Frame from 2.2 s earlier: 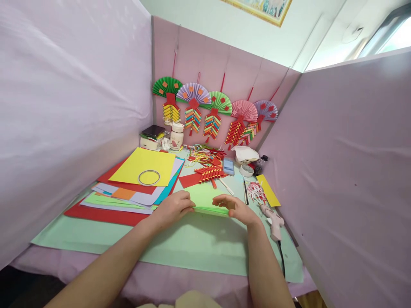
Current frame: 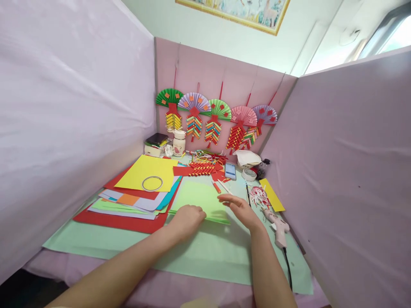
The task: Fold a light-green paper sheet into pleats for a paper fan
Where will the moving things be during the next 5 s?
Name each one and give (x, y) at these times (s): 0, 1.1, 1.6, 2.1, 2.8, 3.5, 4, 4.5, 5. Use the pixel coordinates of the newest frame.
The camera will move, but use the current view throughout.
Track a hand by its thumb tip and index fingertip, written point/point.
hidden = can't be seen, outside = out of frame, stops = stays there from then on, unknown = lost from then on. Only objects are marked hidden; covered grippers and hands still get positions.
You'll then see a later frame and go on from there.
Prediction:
light-green paper sheet: (200, 199) (202, 203) (203, 203) (202, 203) (202, 203) (212, 188) (201, 182) (205, 191) (204, 189)
thin pale paper scrap: hidden hidden hidden (232, 182) (262, 171) hidden hidden hidden hidden
left hand: (202, 218)/(200, 224) (204, 223)/(206, 228) (204, 223)/(205, 228) (204, 223)/(206, 228) (203, 223)/(205, 228) (191, 190)/(195, 190) (182, 190)/(186, 188) (199, 202)/(195, 204) (200, 201)/(196, 203)
right hand: (227, 202)/(219, 198) (236, 189)/(236, 190) (236, 185)/(234, 186) (234, 178)/(234, 180) (256, 178)/(255, 174) (247, 179)/(248, 177) (234, 175)/(227, 180) (229, 180)/(232, 177) (206, 211)/(203, 207)

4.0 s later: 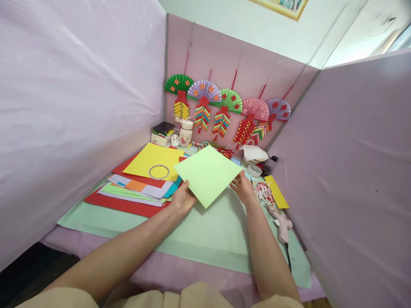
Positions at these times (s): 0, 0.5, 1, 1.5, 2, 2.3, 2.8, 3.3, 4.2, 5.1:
light-green paper sheet: (208, 174) (212, 183) (211, 180) (213, 184) (212, 187) stops
left hand: (189, 180)/(193, 178) (205, 193)/(202, 195) (206, 192)/(202, 194) (206, 203)/(213, 198) (204, 205)/(202, 208) (206, 205)/(203, 208) (202, 202)/(198, 207) (196, 201)/(196, 206) (197, 202)/(189, 205) (202, 207)/(197, 205)
right hand: (242, 169)/(234, 173) (236, 174)/(239, 171) (212, 202)/(209, 199) (217, 206)/(215, 206) (219, 211)/(218, 209) (213, 209)/(215, 210) (217, 208)/(219, 210) (218, 210)/(219, 212) (230, 211)/(234, 214) (221, 209)/(223, 212)

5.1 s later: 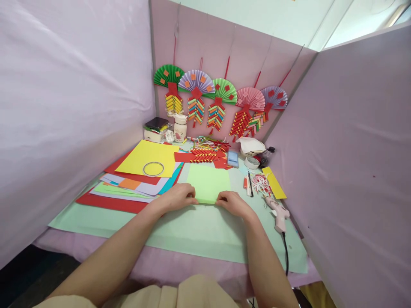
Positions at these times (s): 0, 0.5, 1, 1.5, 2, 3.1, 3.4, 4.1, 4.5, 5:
left hand: (197, 201)/(192, 201) (202, 202)/(199, 204) (204, 202)/(200, 205) (200, 202)/(196, 205) (199, 202)/(192, 205) (195, 201)/(184, 203) (195, 201)/(184, 203) (193, 202)/(184, 203) (193, 201)/(183, 202) (200, 203)/(196, 206)
right hand: (217, 202)/(219, 205) (210, 205)/(211, 206) (210, 205)/(212, 207) (210, 206)/(213, 208) (212, 207)/(218, 209) (229, 207)/(235, 211) (229, 207)/(238, 212) (229, 208)/(237, 211) (230, 208)/(237, 211) (229, 207)/(232, 208)

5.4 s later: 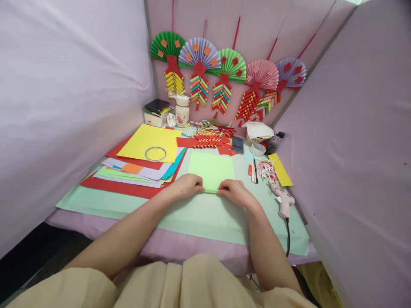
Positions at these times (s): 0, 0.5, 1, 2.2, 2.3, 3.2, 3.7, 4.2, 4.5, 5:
left hand: (203, 189)/(199, 191) (203, 189)/(195, 191) (203, 189)/(193, 190) (203, 190)/(191, 189) (203, 190)/(191, 189) (196, 187)/(186, 188) (196, 188)/(185, 186) (194, 188)/(184, 185) (197, 188)/(200, 190) (199, 198)/(210, 192)
right hand: (219, 192)/(220, 194) (218, 194)/(225, 195) (220, 192)/(227, 195) (223, 194)/(232, 197) (225, 194)/(233, 197) (235, 195)/(241, 199) (234, 195)/(242, 198) (235, 195)/(244, 198) (236, 195)/(234, 193) (232, 203)/(222, 192)

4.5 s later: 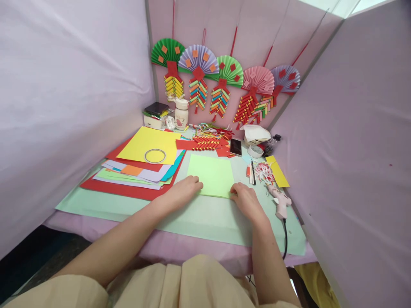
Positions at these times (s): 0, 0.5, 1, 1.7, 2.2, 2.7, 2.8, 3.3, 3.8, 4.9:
left hand: (196, 189)/(199, 192) (198, 200)/(209, 194) (204, 202)/(209, 197) (201, 203)/(207, 201) (200, 204)/(209, 197) (201, 204)/(201, 204) (200, 203)/(201, 204) (199, 202)/(197, 203) (193, 209)/(197, 200) (195, 209)/(192, 207)
right hand: (234, 196)/(232, 194) (231, 205)/(221, 194) (224, 205)/(213, 193) (218, 205)/(212, 196) (220, 204)/(215, 195) (226, 204)/(224, 197) (227, 205)/(224, 197) (229, 205)/(230, 197) (230, 205)/(229, 198) (233, 205)/(228, 200)

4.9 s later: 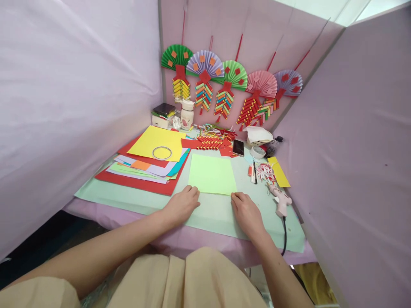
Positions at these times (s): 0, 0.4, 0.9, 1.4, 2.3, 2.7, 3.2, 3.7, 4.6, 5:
left hand: (198, 203)/(196, 201) (209, 194)/(206, 194) (210, 187)/(209, 190) (210, 186)/(209, 188) (210, 181)/(205, 184) (205, 182)/(204, 183) (206, 180)/(202, 182) (203, 178)/(202, 181) stops
right hand: (235, 201)/(230, 197) (233, 194)/(232, 196) (218, 187)/(216, 184) (217, 184)/(216, 188) (218, 182)/(220, 188) (221, 182)/(219, 186) (221, 181)/(223, 187) (225, 181)/(222, 184) stops

